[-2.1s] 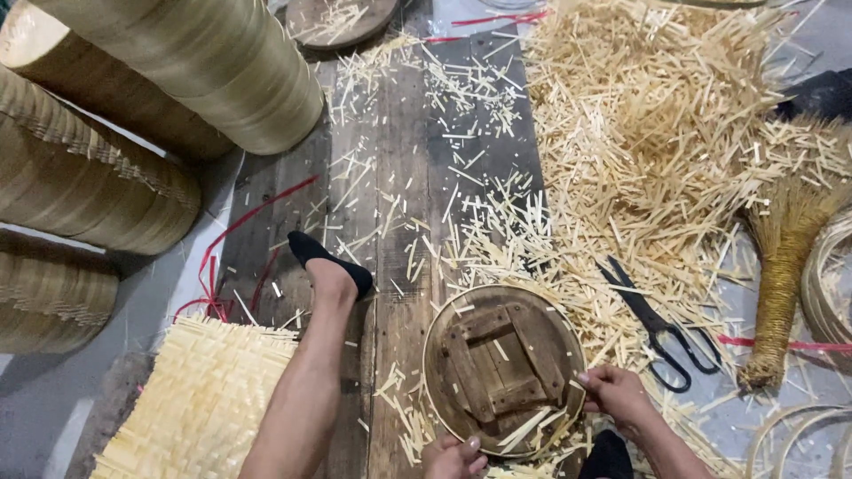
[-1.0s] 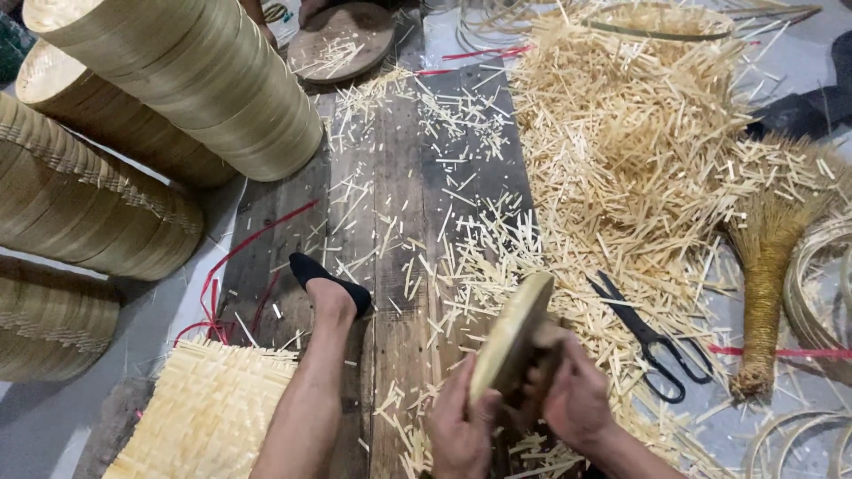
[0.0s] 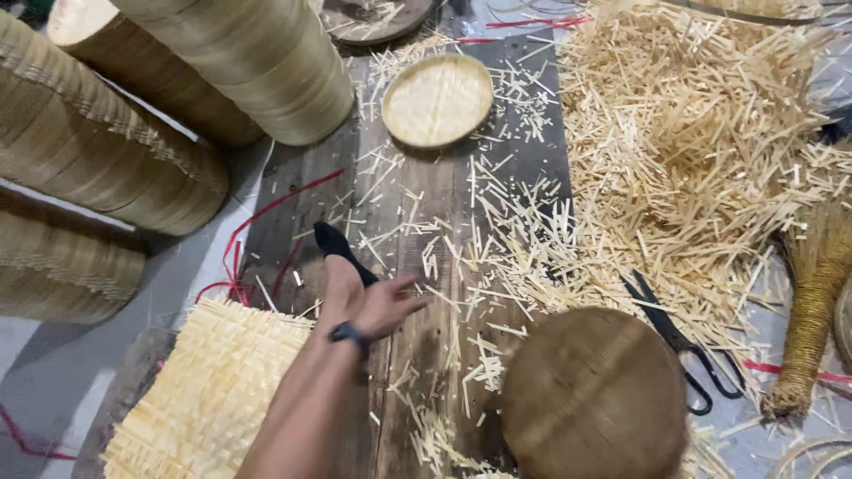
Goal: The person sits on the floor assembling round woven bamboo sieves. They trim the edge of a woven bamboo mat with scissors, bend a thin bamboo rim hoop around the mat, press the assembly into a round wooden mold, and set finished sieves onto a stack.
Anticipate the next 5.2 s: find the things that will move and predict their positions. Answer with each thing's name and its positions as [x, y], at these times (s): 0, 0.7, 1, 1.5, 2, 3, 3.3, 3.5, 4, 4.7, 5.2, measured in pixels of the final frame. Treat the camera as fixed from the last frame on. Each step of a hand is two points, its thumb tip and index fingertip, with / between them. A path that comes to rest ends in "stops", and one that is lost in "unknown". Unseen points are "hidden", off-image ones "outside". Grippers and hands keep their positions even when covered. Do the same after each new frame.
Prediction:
round wooden mold: [594, 395] [512, 339] [506, 343] [506, 343] hidden hidden hidden hidden hidden hidden hidden
round woven bamboo sieve: [437, 100] [329, 23] stops
square woven bamboo mat: [213, 392] [213, 392] [183, 409] [189, 366] [506, 350] [504, 334] [499, 347] [502, 342] stops
square woven bamboo mat: hidden hidden hidden [203, 321] [268, 341] stops
thin bamboo rim hoop: hidden hidden hidden hidden outside outside outside outside outside outside [509, 448]
left hand: [420, 293]/[407, 273] [281, 407]/[254, 392] [269, 417]/[253, 411] [313, 384]/[319, 361] [461, 393]/[438, 363] [428, 340]/[427, 340] [426, 351]/[413, 336] [421, 347]/[400, 334] [410, 329]/[368, 307] [452, 365]/[476, 357] [373, 306]/[373, 343]
right hand: [622, 395]/[590, 384] [592, 374]/[561, 376] [592, 387]/[571, 404] [643, 367]/[609, 378] [587, 375]/[599, 384] [510, 394]/[511, 350] [553, 389]/[559, 353] [736, 425]/[788, 420] outside outside [704, 314]/[703, 371]

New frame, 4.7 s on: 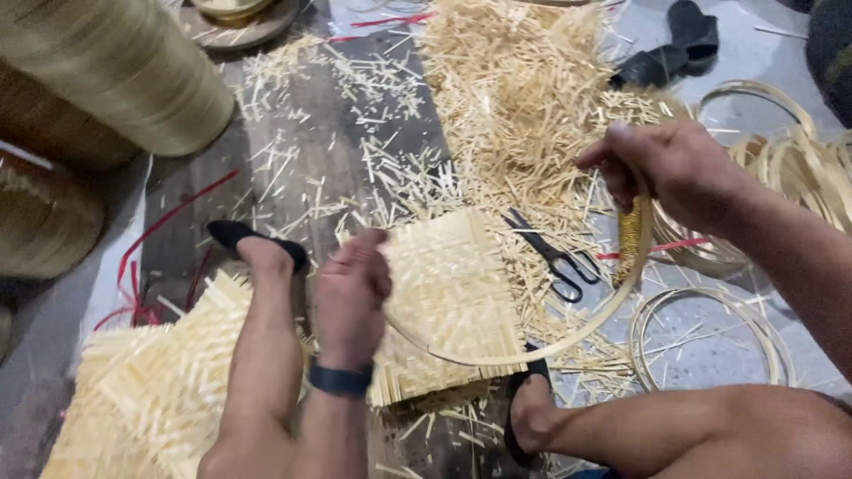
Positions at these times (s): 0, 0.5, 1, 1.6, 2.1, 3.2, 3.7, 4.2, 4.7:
square woven bamboo mat: [439, 303] [439, 303] [439, 303] [439, 303] [439, 303] [439, 303] [427, 255] [436, 259] [437, 272]
thin bamboo rim hoop: [513, 253] [427, 268] [403, 237] [421, 260] [431, 273] [441, 272] [428, 253] [434, 250] [436, 270]
left hand: [375, 234]/[393, 234] [305, 240]/[312, 268] [307, 257]/[322, 270] [357, 284]/[350, 272] [363, 297]/[357, 294] [379, 269]/[371, 266] [399, 201]/[398, 200] [411, 207]/[405, 222] [411, 215]/[402, 233]
right hand: [614, 147]/[609, 182] [522, 156]/[532, 192] [505, 192]/[496, 204] [487, 243]/[493, 238] [495, 255]/[499, 251] [491, 267]/[499, 248] [410, 317]/[406, 280] [430, 200]/[439, 217] [464, 217]/[467, 232]

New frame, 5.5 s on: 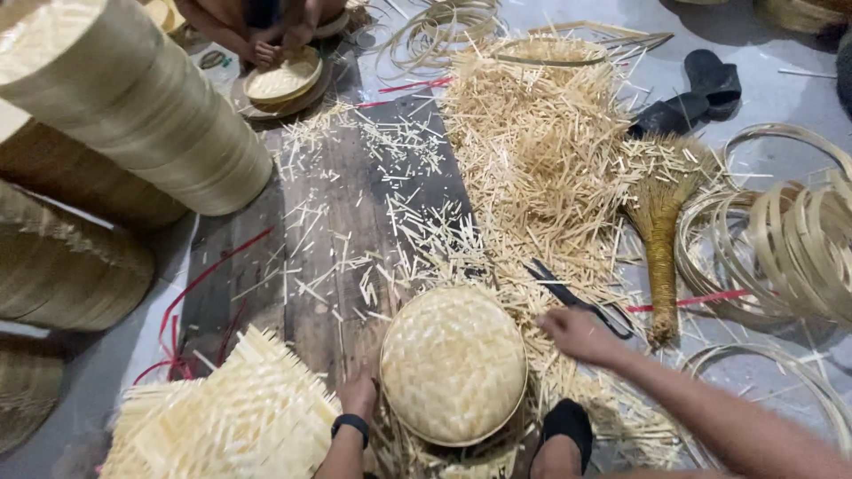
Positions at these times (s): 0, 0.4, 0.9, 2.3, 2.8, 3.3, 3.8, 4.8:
square woven bamboo mat: [453, 363] [467, 351] [481, 353] [470, 342] [474, 348] [475, 341] [480, 350] [472, 354]
thin bamboo rim hoop: [453, 369] [467, 364] [479, 364] [467, 361] [472, 367] [474, 359] [476, 369] [467, 371]
large black scissors: [575, 302] [575, 302] [575, 302] [637, 411] [601, 364] [559, 337] [548, 331] [516, 315]
left hand: [365, 360]/[366, 369] [374, 352]/[389, 343] [401, 331]/[398, 336] [513, 361]/[468, 316] [514, 363]/[473, 321] [519, 369]/[482, 321] [515, 383]/[492, 328] [513, 376]/[466, 348]
right hand: [537, 318]/[548, 326] [546, 313]/[528, 331] [558, 332]/[547, 337] [663, 430]/[667, 424] [595, 376]/[626, 391] [576, 365]/[598, 363] [565, 350]/[582, 339] [535, 343]/[560, 330]

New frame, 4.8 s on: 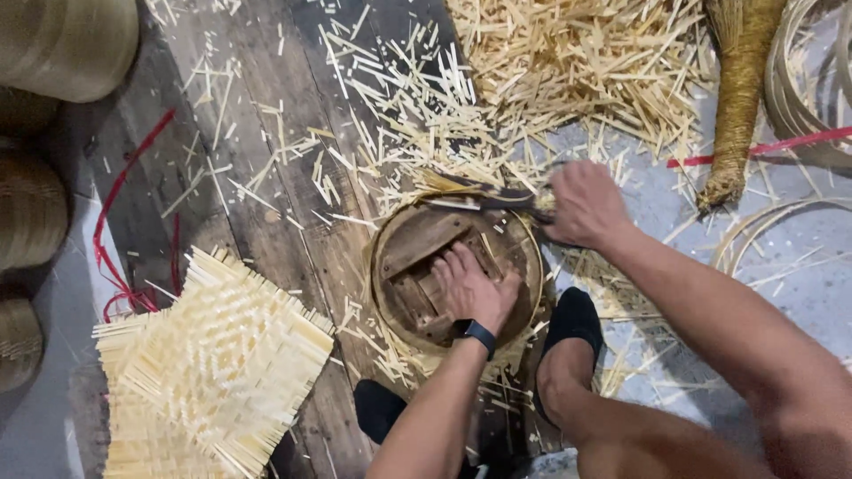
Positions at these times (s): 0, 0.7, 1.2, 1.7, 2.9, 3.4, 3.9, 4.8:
large black scissors: [513, 202] [565, 192] [565, 196] [545, 185] [505, 193] [499, 192] [512, 200] [619, 148]
left hand: [513, 274]/[452, 245] [492, 320]/[477, 259] [500, 286]/[442, 232] [509, 274]/[457, 211] [503, 251]/[446, 239] [503, 280]/[454, 248] [500, 316]/[470, 264] [474, 242]/[456, 256]
right hand: [540, 225]/[575, 201] [593, 213]/[613, 198] [586, 199]/[608, 195] [576, 194]/[590, 182] [539, 219]/[558, 188] [532, 205]/[547, 183] [548, 223]/[562, 204] [619, 184]/[662, 148]

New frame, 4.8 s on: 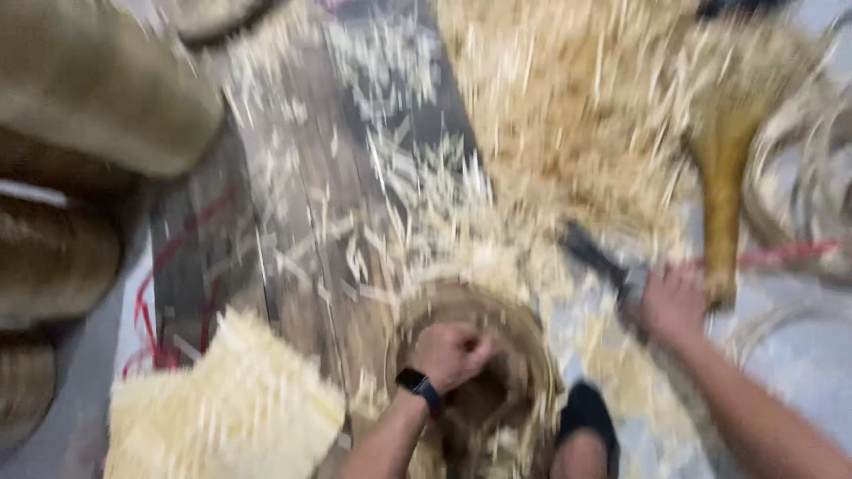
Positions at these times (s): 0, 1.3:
left hand: [488, 340]/[470, 352] [405, 319]/[403, 317]
right hand: [621, 306]/[656, 278] [546, 364]/[551, 361]

